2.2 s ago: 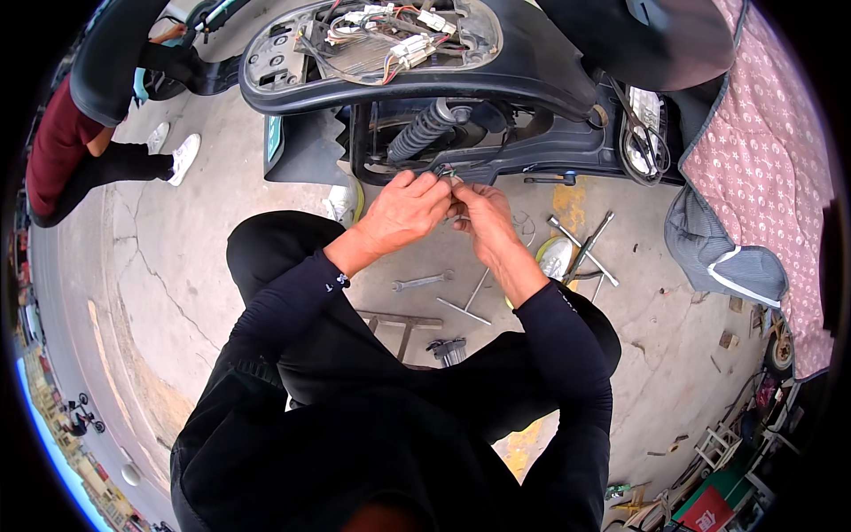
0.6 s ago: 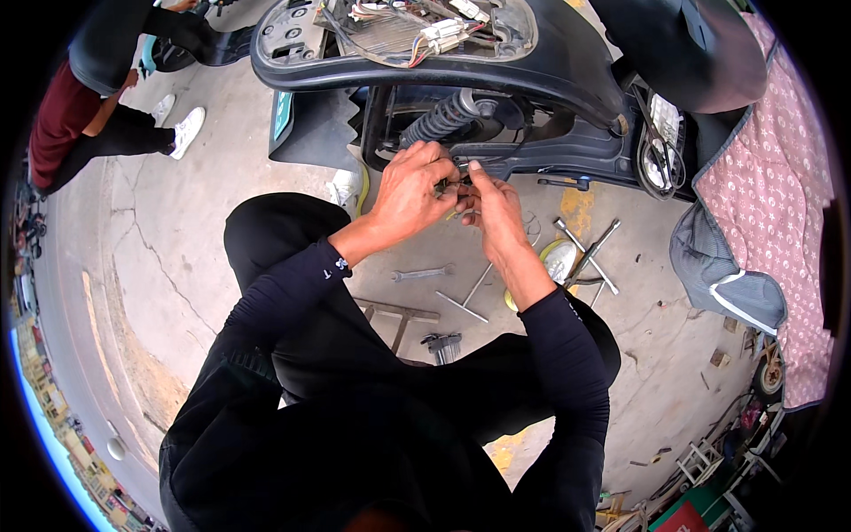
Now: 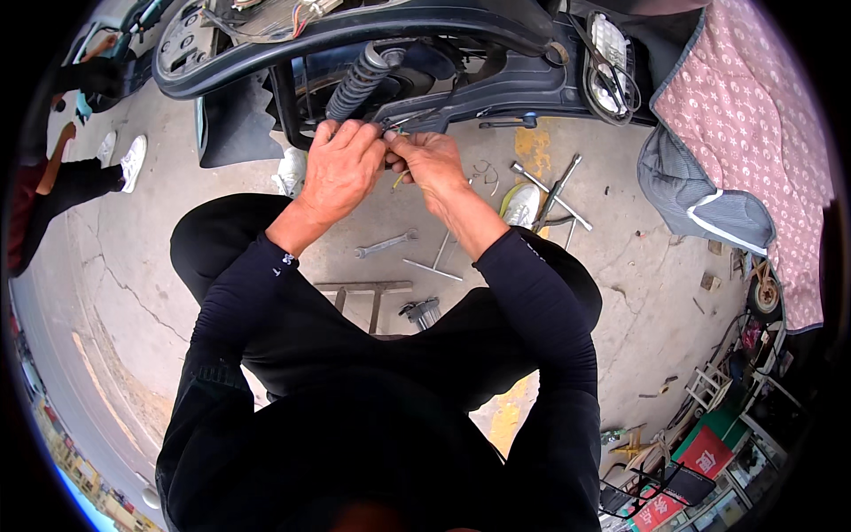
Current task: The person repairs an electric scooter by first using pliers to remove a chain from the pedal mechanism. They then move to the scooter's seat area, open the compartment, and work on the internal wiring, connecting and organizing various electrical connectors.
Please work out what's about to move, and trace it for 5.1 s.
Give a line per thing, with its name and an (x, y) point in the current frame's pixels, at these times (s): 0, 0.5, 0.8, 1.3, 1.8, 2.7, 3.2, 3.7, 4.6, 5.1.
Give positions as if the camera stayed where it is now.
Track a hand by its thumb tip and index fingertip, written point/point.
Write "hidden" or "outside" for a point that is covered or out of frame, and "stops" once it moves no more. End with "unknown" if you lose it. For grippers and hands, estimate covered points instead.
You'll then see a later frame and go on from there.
dark-handled pliers: (548, 207) (548, 207) (548, 207) (548, 207) (548, 207) (548, 207) (548, 207) (537, 202) (270, 332) (180, 262)
wire bundle with white connector: (390, 149) (414, 151) hidden hidden hidden (396, 138) (382, 144) stops
left hand: (380, 162)/(384, 142) (397, 169)/(395, 155) (411, 155)/(401, 140) (420, 172)/(415, 161) (423, 163)/(416, 150) (387, 168)/(381, 139) (346, 180)/(341, 165) (350, 220)/(349, 209) (256, 250)/(243, 227) (246, 317)/(243, 298)
right hand: (386, 134)/(389, 151) (411, 142)/(407, 156) (420, 129)/(422, 135) (434, 138)/(427, 136) (441, 139)/(424, 137) (395, 127)/(399, 138) (676, 216)/(672, 202) (526, 216)/(535, 217) (278, 362)/(270, 333) (113, 249)/(124, 262)

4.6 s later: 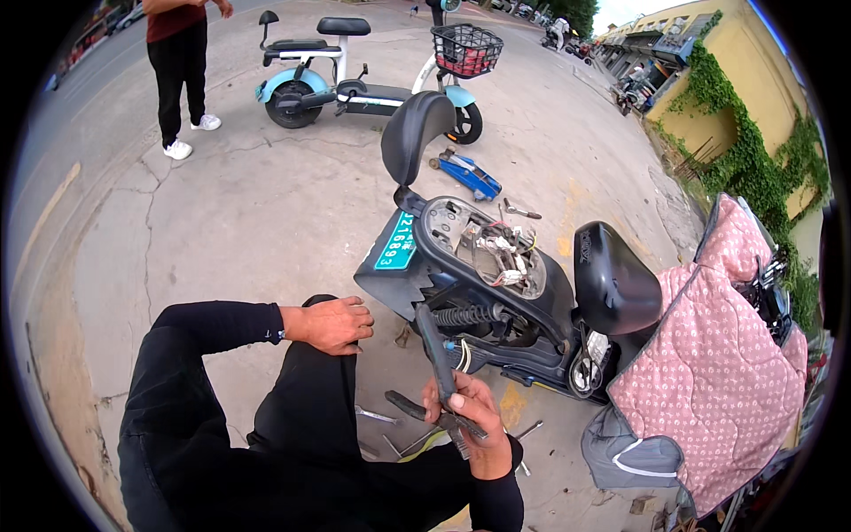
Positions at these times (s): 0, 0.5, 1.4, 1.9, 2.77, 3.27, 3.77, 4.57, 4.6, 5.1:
dark-handled pliers: (444, 392) (336, 328) (213, 148) (249, 90) hidden hidden (287, 64) (286, 99) stops
black pedal with orange reflector: (338, 112) (338, 112) (338, 112) (338, 112) (338, 112) (347, 108) (359, 111) (347, 78) (344, 78) (350, 108)
left hand: (358, 353)/(363, 334) (320, 380)/(322, 368) (197, 149)/(195, 174) (269, 68)/(262, 90) (310, 34)/(307, 30) unknown
right hand: (454, 402)/(431, 395) (356, 271)/(322, 272) (205, 90)/(210, 123) (238, 81)/(255, 93) (340, 120)/(351, 134) (351, 130)/(351, 139) (374, 124)/(372, 132) (363, 92)/(366, 97) (360, 92)/(362, 97) (358, 126)/(364, 130)

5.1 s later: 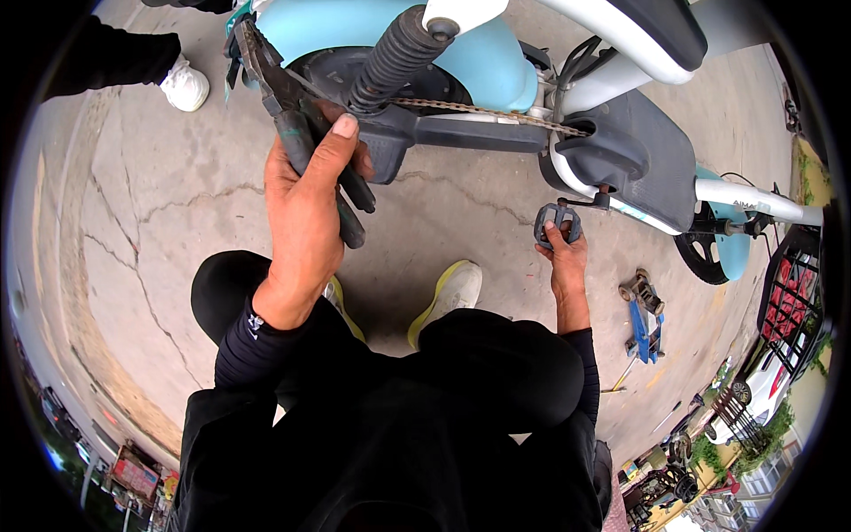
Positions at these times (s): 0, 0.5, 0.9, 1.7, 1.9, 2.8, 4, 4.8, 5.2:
dark-handled pliers: (296, 117) (263, 153) (275, 166) (289, 166) (294, 159) (285, 177) (288, 180) (325, 176) (332, 182)
black pedal with orange reflector: (557, 226) (566, 230) (635, 246) (640, 241) (611, 233) (559, 228) (652, 247) (572, 225) (551, 222)
left hand: (347, 119)/(348, 121) (317, 141)/(325, 134) (318, 142)/(326, 136) (329, 143)/(337, 146) (335, 136)/(342, 135) (319, 153)/(335, 147) (333, 161)/(341, 150) (370, 158)/(378, 154) (378, 173)/(377, 163)
right hand: (548, 221)/(554, 218) (561, 221)/(564, 227) (638, 238)/(634, 240) (648, 242)/(641, 232) (618, 233)/(610, 226) (554, 226)/(555, 228) (657, 249)/(651, 249) (566, 226)/(560, 221) (543, 223)/(539, 220)

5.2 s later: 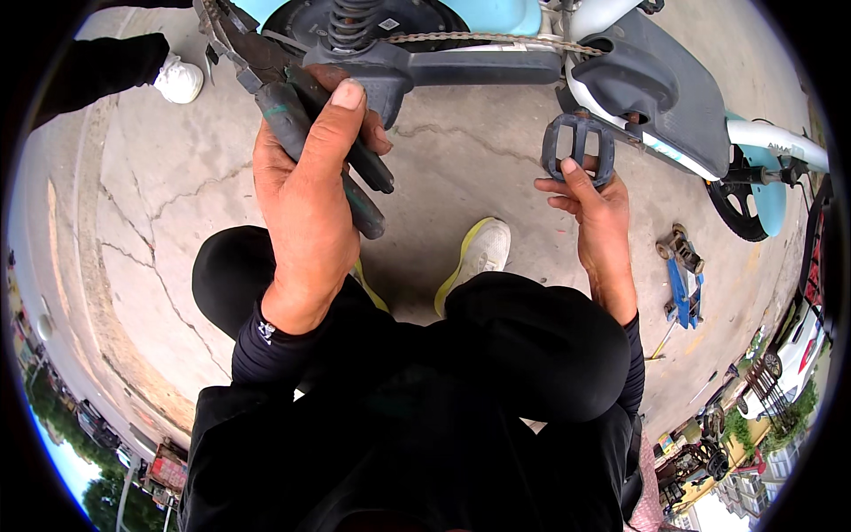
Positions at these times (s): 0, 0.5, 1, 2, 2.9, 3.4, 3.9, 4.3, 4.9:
dark-handled pliers: (290, 104) (325, 109) (453, 129) (429, 188) stops
black pedal with orange reflector: (578, 150) (566, 160) (588, 170) (593, 173) (592, 176) (631, 183) (663, 193) (664, 191) (690, 180)
metal drive chain: (492, 37) (492, 37) (492, 37) (527, 44) (543, 45) (562, 49) (544, 44) stops
left hand: (347, 87)/(351, 83) (396, 110)/(382, 105) (475, 170)/(454, 144) (488, 70)/(500, 49) (519, 57)/(519, 46) (536, 53)/(533, 45) (524, 55)/(526, 47) (528, 56)/(527, 48) (532, 53)/(530, 50)
right hand: (570, 159)/(564, 159) (552, 168)/(555, 169) (576, 179)/(583, 184) (583, 177)/(575, 173) (578, 180)/(581, 179) (620, 189)/(626, 197) (654, 194)/(657, 194) (664, 195)/(658, 196) (689, 187)/(677, 186)

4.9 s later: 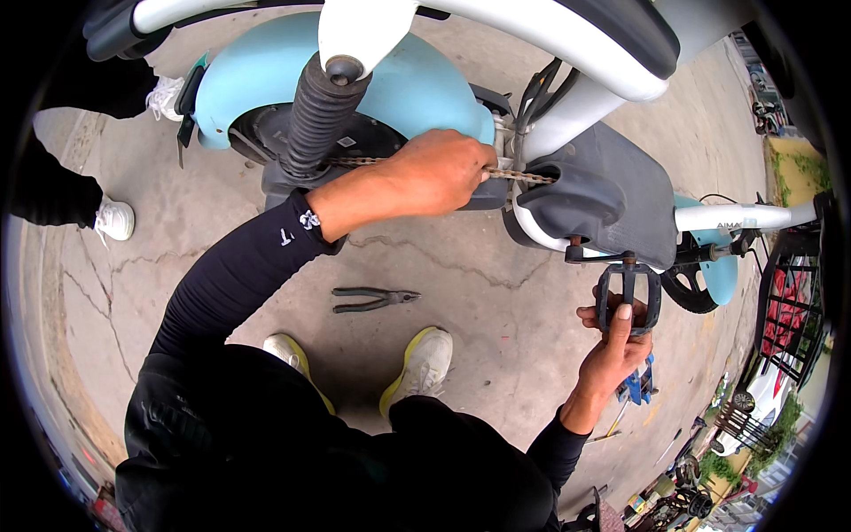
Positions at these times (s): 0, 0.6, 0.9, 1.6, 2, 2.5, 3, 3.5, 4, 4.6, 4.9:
dark-handled pliers: (376, 298) (376, 298) (376, 298) (376, 298) (376, 298) (377, 290) (386, 297) (509, 293) (519, 254) (489, 202) (502, 201)
black pedal with orange reflector: (628, 299) (505, 284) (512, 284) (572, 291) stops
metal drive chain: (492, 172) (487, 174) (479, 177) (451, 176) (459, 176) (486, 179) (498, 176) (497, 176) (499, 174) (516, 181) (521, 183)
left hand: (481, 177)/(481, 171) (458, 173)/(464, 161) (454, 174)/(456, 168) (411, 165)/(414, 161) (421, 168)/(421, 159) (448, 177)/(444, 160) (472, 169)/(467, 162) (466, 171)/(461, 158) (456, 165)/(461, 155) (481, 173)/(463, 157) (485, 171)/(471, 160)
right hand: (627, 302)/(616, 298) (485, 294)/(499, 289) (494, 292)/(510, 290) (561, 306)/(586, 289) (390, 327)/(386, 299) (371, 332)/(360, 318) (390, 324)/(401, 309) (497, 378)/(467, 305) (510, 329)/(492, 261) (465, 261)/(482, 213) (475, 250)/(496, 206)

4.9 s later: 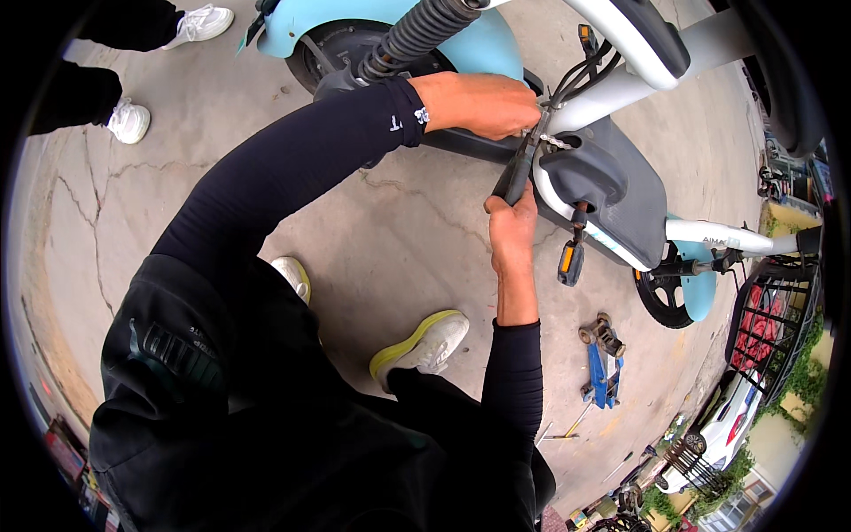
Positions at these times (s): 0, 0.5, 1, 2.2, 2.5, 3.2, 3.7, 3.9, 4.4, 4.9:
dark-handled pliers: (521, 162) (515, 163) (520, 136) (529, 148) stops
metal drive chain: (549, 138) (547, 136) (493, 111) stops
left hand: (514, 131)/(504, 120) (510, 127)/(502, 117) (538, 170)/(510, 175) (543, 185)/(510, 193) (544, 195)/(513, 198) (526, 206)/(508, 187) (525, 203)/(511, 198) (530, 205)/(514, 201) (546, 191)/(518, 195) (505, 192)/(501, 205)
right hand: (490, 199)/(512, 170) (492, 192)/(500, 184) (480, 172)/(488, 175) (489, 187)/(489, 192) (481, 191)/(490, 191) (489, 192)/(486, 193) (490, 196)/(488, 196) (484, 205)/(487, 207) (487, 192)/(497, 199) (484, 186)/(492, 200)

